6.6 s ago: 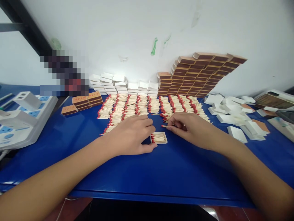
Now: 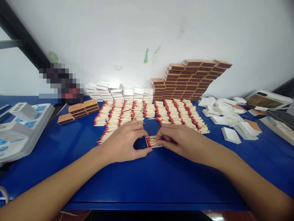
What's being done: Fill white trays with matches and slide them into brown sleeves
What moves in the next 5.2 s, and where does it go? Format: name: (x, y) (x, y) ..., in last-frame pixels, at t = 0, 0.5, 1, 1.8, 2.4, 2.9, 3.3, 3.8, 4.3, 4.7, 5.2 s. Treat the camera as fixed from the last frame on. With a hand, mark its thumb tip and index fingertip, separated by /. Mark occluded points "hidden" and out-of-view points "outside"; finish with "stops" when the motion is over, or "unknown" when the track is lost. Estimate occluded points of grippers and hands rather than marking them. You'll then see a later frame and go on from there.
small bunch of red-tipped matches: hidden hidden hidden hidden (162, 129) (163, 131) (162, 128) (158, 131) (152, 138) (152, 138) hidden
right hand: (159, 141)/(161, 144) (159, 143)/(162, 147) (162, 135)/(165, 139) (168, 127)/(167, 130) (163, 129)/(167, 132) (167, 129)/(171, 133) (165, 127)/(165, 129) (162, 130)/(164, 132) (158, 140)/(157, 142) (158, 139)/(159, 142) (170, 126)/(169, 129)

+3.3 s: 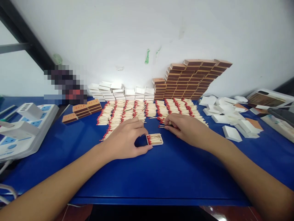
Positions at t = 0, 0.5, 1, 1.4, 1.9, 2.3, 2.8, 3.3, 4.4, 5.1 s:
small bunch of red-tipped matches: (163, 126) (160, 129) (154, 136) (153, 136) hidden hidden hidden hidden hidden hidden
small bunch of red-tipped matches: hidden hidden hidden hidden hidden hidden (165, 124) (166, 125) (154, 137) (155, 137)
right hand: (166, 126)/(167, 127) (164, 128)/(165, 130) (159, 137)/(159, 140) (160, 137)/(160, 140) (171, 124)/(170, 127) (170, 123)/(170, 127) (168, 125)/(169, 127) (169, 124)/(173, 128) (160, 138)/(160, 140) (159, 133)/(160, 135)

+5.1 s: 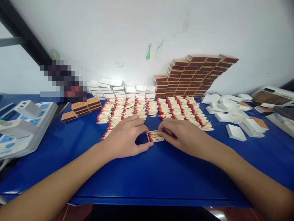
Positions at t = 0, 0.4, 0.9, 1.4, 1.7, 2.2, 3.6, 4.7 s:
white tray filled with matches: (155, 136) (155, 137) (155, 137) (153, 136) (154, 136) (156, 134) (161, 120) (163, 121)
brown matchbox sleeve: (161, 77) (161, 77) (161, 77) (161, 77) (161, 77) (161, 77) (141, 116) (145, 122)
left hand: (153, 143)/(147, 135) (153, 143)/(148, 136) (152, 144)/(148, 136) (151, 143)/(148, 135) (148, 135)/(146, 124) (117, 96)/(113, 96) (139, 124)/(133, 115) (143, 130)/(140, 118)
right hand: (161, 132)/(161, 134) (159, 131)/(159, 133) (159, 133)/(156, 137) (158, 136)/(155, 129) (158, 141)/(157, 134) (162, 140)/(160, 133) (167, 126)/(165, 116) (167, 126)/(165, 119)

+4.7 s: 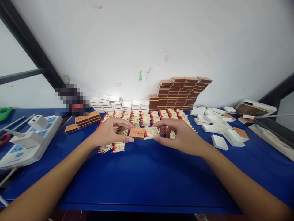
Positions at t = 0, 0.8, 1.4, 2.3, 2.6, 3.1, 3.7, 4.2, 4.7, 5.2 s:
brown matchbox sleeve: (137, 133) (139, 132) (143, 125) (63, 126) (66, 125) (68, 126) stops
left hand: (135, 140)/(133, 130) (136, 140)/(135, 129) (143, 135)/(138, 124) (58, 130)/(55, 128) (61, 131)/(61, 128) (77, 129)/(68, 123) (78, 127)/(67, 125) (77, 124)/(67, 124) (75, 129)/(69, 125) (78, 127)/(70, 122)
right hand: (154, 137)/(153, 131) (151, 138)/(150, 128) (144, 144)/(148, 116) (151, 131)/(147, 118) (150, 134)/(145, 125) (151, 135)/(144, 130) (150, 135)/(145, 133) (151, 135)/(146, 134) stops

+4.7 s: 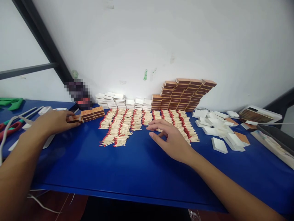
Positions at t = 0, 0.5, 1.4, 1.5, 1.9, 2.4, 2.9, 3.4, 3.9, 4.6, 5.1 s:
red-tipped match: hidden hidden hidden hidden hidden hidden hidden hidden (159, 130) (153, 134) (147, 143)
left hand: (80, 122)/(75, 118) (83, 120)/(76, 115) (79, 103)/(63, 89) (99, 102)/(93, 93) (135, 101)/(136, 99) (131, 100)/(133, 102) (132, 99)/(132, 102) (142, 145)/(146, 139) (142, 147)/(144, 136) (143, 146)/(142, 139) (144, 144)/(143, 138)
right hand: (151, 132)/(147, 131) (151, 132)/(147, 133) (154, 130)/(149, 131) (154, 128)/(151, 131) (158, 125)/(155, 129) (158, 124)/(155, 128) (161, 123)/(158, 126) (164, 126)/(165, 128) (162, 131)/(161, 133) (155, 135)/(157, 137) (151, 144)/(151, 144)

